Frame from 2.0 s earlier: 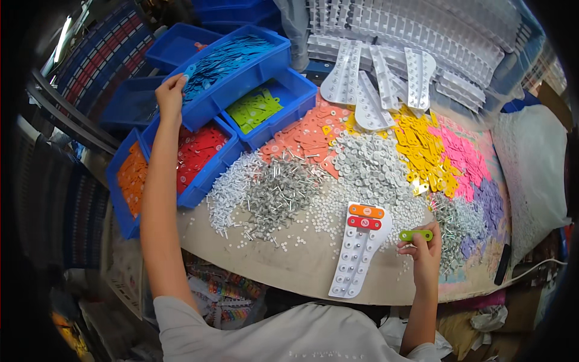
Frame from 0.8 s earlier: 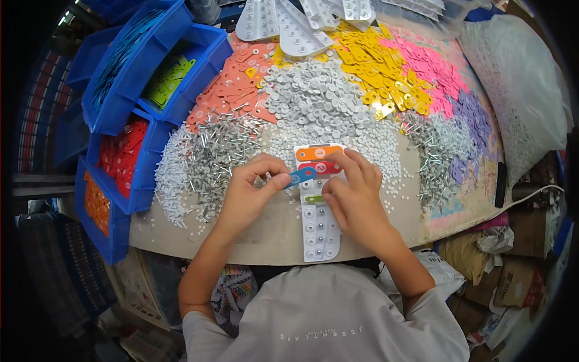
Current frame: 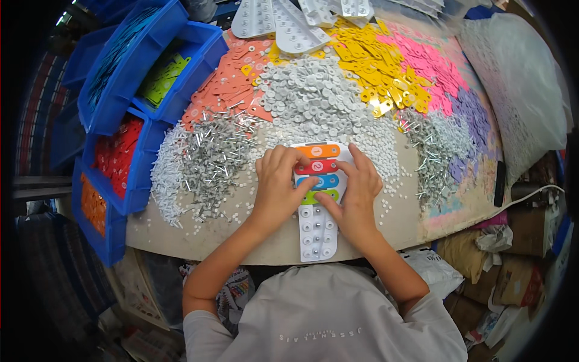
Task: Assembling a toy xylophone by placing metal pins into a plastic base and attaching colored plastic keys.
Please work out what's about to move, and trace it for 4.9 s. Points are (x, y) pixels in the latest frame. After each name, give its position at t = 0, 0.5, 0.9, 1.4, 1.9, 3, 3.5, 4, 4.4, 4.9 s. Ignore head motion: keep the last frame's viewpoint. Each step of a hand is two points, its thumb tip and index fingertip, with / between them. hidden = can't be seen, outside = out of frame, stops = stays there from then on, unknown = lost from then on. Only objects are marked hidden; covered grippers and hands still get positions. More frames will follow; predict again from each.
salmon xylophone key: hidden hidden hidden (270, 120) (281, 205) (298, 214) (323, 211) stops
yellow xylophone key: hidden hidden hidden (384, 97) (367, 192) (316, 227) (323, 226) stops
left hand: (315, 178)/(306, 167) (259, 115)/(258, 109) (263, 120)/(259, 114) (263, 122)/(268, 130) (283, 206)/(279, 199) (297, 211)/(295, 208) (320, 209)/(315, 207) (284, 235)/(276, 220) (274, 227)/(271, 220) (273, 230)/(272, 224)
right hand: (318, 196)/(338, 162) (339, 182)/(347, 165) (378, 107)/(384, 103) (382, 101)/(389, 104) (369, 201)/(372, 193) (328, 222)/(337, 218) (327, 222)/(344, 212) (414, 146)/(413, 140) (443, 103)/(448, 101) (448, 111)/(446, 111)

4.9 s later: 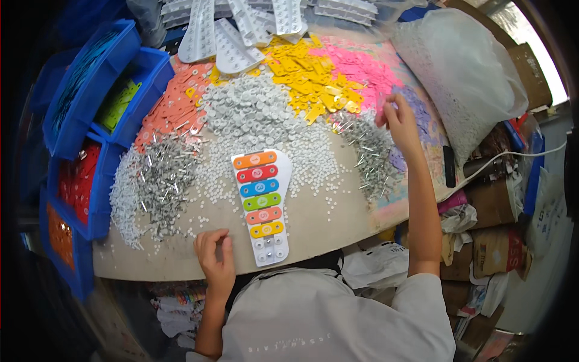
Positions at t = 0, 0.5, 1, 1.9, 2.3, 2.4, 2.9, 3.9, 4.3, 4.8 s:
pink xylophone key: (380, 110) (268, 245) (273, 239) stops
purple xylophone key: hidden hidden hidden hidden (335, 208) (301, 243) (276, 248) stops
left hand: (228, 239)/(226, 233) (255, 237)/(237, 216) (259, 238)/(242, 214) (270, 257)/(242, 223) (242, 247)/(225, 226) (249, 244)/(233, 223) (270, 246)/(255, 222) (132, 230)/(128, 225) (189, 234)/(186, 233) (225, 193)/(227, 189)
right hand: (384, 106)/(381, 107) (283, 241)/(282, 235) (283, 237)/(297, 232) (405, 166)/(408, 163) (349, 206)/(345, 201) (315, 237)/(312, 229) (291, 241)/(302, 235) (393, 184)/(393, 182) (410, 166)/(410, 164) (370, 153)/(370, 154)

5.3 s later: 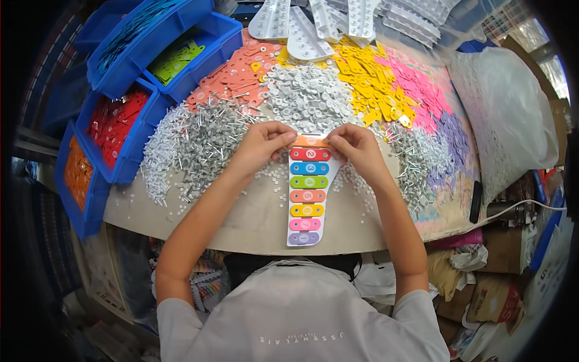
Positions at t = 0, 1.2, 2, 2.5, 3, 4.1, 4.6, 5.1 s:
small white pin: hidden hidden hidden (278, 157) (298, 154) stops
small white pin: hidden hidden hidden (341, 162) (328, 156) stops
left hand: (294, 136)/(295, 137) (228, 119)/(226, 118) (175, 125)/(172, 123) (271, 157)/(274, 154) (296, 152)/(297, 152) (297, 156)/(285, 150) (172, 162)/(171, 157) (170, 159)/(167, 156)
right hand: (332, 137)/(330, 140) (425, 145)/(426, 148) (446, 173)/(447, 175) (349, 161)/(349, 158) (334, 154)/(334, 151) (341, 152)/(352, 147) (442, 181)/(444, 174) (441, 171)/(443, 173)

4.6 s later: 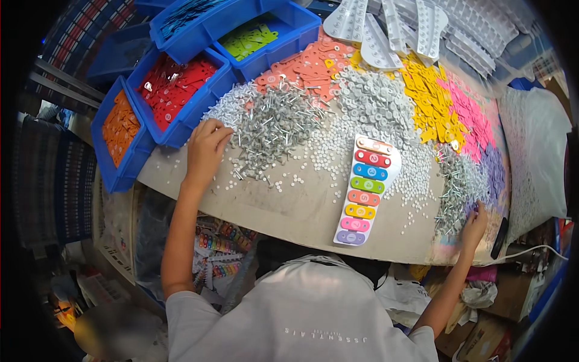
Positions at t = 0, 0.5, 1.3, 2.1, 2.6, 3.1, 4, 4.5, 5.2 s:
small white pin: hidden hidden (395, 177) (384, 173) stops
left hand: (228, 136)/(228, 131) (227, 133)/(225, 130) (349, 169)/(352, 167) (358, 168)/(348, 153) (366, 167)/(357, 148) (355, 162)/(348, 145) (249, 91)/(249, 88) (255, 91)/(254, 88) (240, 95)/(240, 95)
right hand: (475, 210)/(477, 203) (475, 200)/(476, 203) (393, 180)/(393, 177) (379, 176)/(389, 178) (379, 172)/(393, 159) (403, 171)/(414, 159) (473, 211)/(476, 207) (475, 211)/(476, 212) (393, 191)/(389, 188)

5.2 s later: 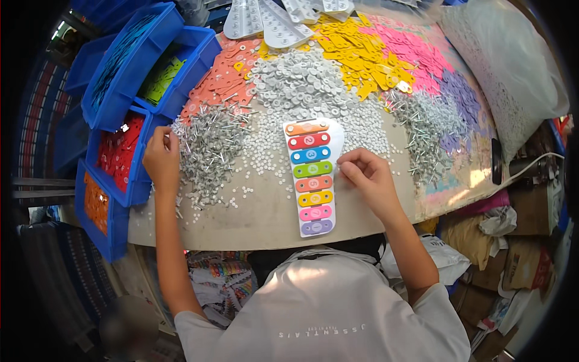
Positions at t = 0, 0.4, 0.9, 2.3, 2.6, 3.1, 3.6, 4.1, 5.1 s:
small white pin: hidden (270, 185) (280, 180) (297, 172) stops
small white pin: (337, 166) (325, 167) stops
small white pin: hidden hidden hidden hidden hidden hidden hidden (246, 187) (301, 187)
small white pin: hidden hidden hidden hidden hidden hidden hidden (419, 131) (324, 182)
left hand: (171, 135)/(171, 135) (266, 189)/(265, 184) (280, 185)/(276, 178) (298, 166)/(289, 159) (180, 159)/(179, 156) (179, 168)/(175, 167) (174, 173)/(171, 172) (238, 183)/(238, 180) (317, 182)/(309, 164)
right hand: (346, 164)/(341, 162) (329, 165)/(335, 167) (327, 165)/(338, 170) (352, 154)/(351, 158) (454, 141)/(456, 129) (453, 143)/(456, 136) (452, 135)/(454, 135) (421, 144)/(418, 133) (331, 179)/(340, 182)

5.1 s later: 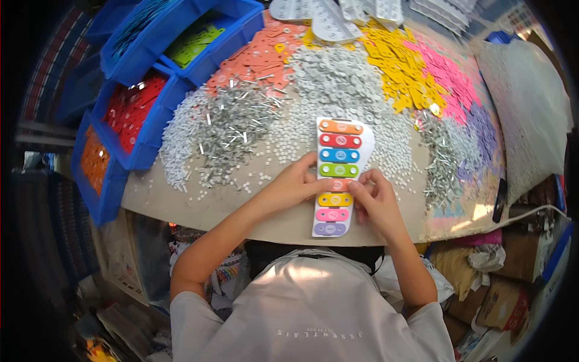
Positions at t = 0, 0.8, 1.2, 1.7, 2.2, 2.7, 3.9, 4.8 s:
small white pin: hidden hidden hidden (219, 164) (322, 201) (322, 201) (326, 199) (315, 198)
small white pin: hidden hidden hidden hidden (431, 172) (359, 199) (348, 201) (340, 198)
left hand: (341, 183)/(333, 163) (277, 162)/(273, 149) (194, 155)/(191, 151) (212, 165)/(214, 162) (318, 206)/(321, 203) (322, 199)/(313, 178) (333, 198)/(332, 184) (180, 179)/(177, 176)
right hand: (353, 183)/(360, 188) (404, 174)/(403, 178) (470, 177)/(475, 160) (473, 173)/(475, 168) (434, 177)/(431, 174) (363, 204)/(369, 199) (343, 199)/(343, 196) (360, 194)/(358, 193)

